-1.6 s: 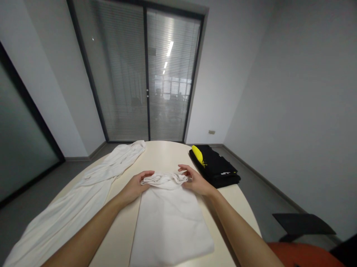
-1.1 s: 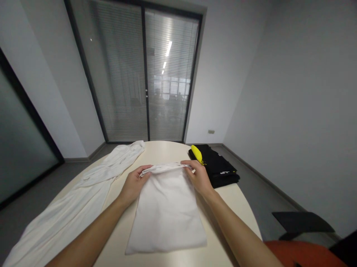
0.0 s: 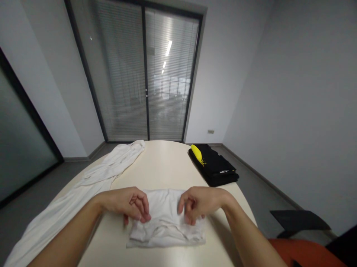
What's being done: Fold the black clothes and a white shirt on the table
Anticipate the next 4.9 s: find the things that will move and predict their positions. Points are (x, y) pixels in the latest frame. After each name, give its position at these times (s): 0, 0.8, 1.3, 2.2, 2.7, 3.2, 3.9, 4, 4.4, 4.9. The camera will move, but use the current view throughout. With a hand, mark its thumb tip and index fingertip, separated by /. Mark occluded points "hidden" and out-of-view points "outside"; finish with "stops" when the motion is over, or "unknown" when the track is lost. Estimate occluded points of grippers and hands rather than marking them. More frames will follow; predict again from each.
white shirt: (166, 219) (168, 193) stops
left hand: (142, 220)/(146, 213) (148, 177)/(146, 176) (153, 207)/(156, 195) (153, 204)/(153, 194) (150, 186)/(150, 183) (151, 197)/(152, 194) (153, 189)/(152, 190) (152, 187)/(152, 189) (151, 185)/(152, 187) (151, 181)/(152, 182)
right hand: (187, 221)/(182, 212) (184, 173)/(186, 172) (189, 180)/(187, 169) (187, 181)/(183, 167) (186, 181)/(181, 167) (185, 172)/(184, 174) (188, 187)/(182, 170) (186, 184)/(181, 169) (182, 181)/(179, 172) (184, 168)/(186, 171)

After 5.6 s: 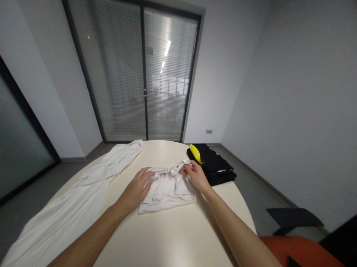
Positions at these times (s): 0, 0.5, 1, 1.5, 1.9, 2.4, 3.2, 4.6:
white shirt: (166, 189) (166, 187) (165, 204) (165, 203) (165, 200) (166, 201) stops
left hand: (150, 181)/(155, 174) (146, 174)/(151, 171) (147, 172)/(149, 162) (147, 173)/(144, 161) (149, 168)/(149, 157) (151, 168)/(155, 166) (176, 193)/(182, 191) (172, 199)/(177, 200)
right hand: (184, 165)/(184, 165) (177, 179)/(176, 170) (179, 175)/(180, 177) (179, 171)/(178, 170) (182, 168)/(181, 162) (181, 171)/(179, 166) (189, 191)/(185, 190) (192, 192)/(191, 190)

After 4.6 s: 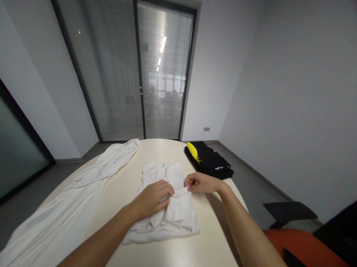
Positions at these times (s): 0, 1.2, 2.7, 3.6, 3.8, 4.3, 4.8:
white shirt: (163, 202) (155, 192) stops
left hand: (169, 199)/(173, 200) (155, 188)/(162, 188) (160, 178)/(161, 179) (157, 180)/(160, 180) (151, 177)/(153, 176) (146, 192)/(151, 190) (143, 223)/(147, 208)
right hand: (189, 191)/(188, 188) (189, 202)/(186, 200) (182, 182)/(183, 179) (176, 178)/(175, 174) (174, 180)/(172, 175) (167, 190)/(160, 189) (173, 184)/(168, 179)

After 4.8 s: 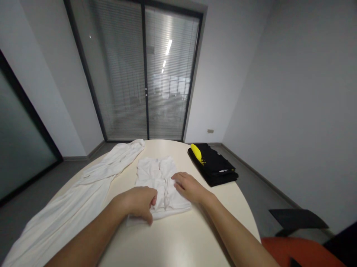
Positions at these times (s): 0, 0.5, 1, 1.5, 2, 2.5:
white shirt: (159, 191) (166, 184) (165, 183) (165, 183) (165, 187) (167, 206)
left hand: (147, 221)/(151, 206) (153, 198)/(155, 200) (148, 193)/(151, 197) (156, 201)/(154, 202) (157, 218)/(159, 185) (147, 173)/(146, 166)
right hand: (177, 184)/(172, 180) (183, 181)/(179, 177) (171, 208)/(169, 193) (173, 196)/(169, 194) (170, 207)/(166, 184) (181, 174)/(180, 169)

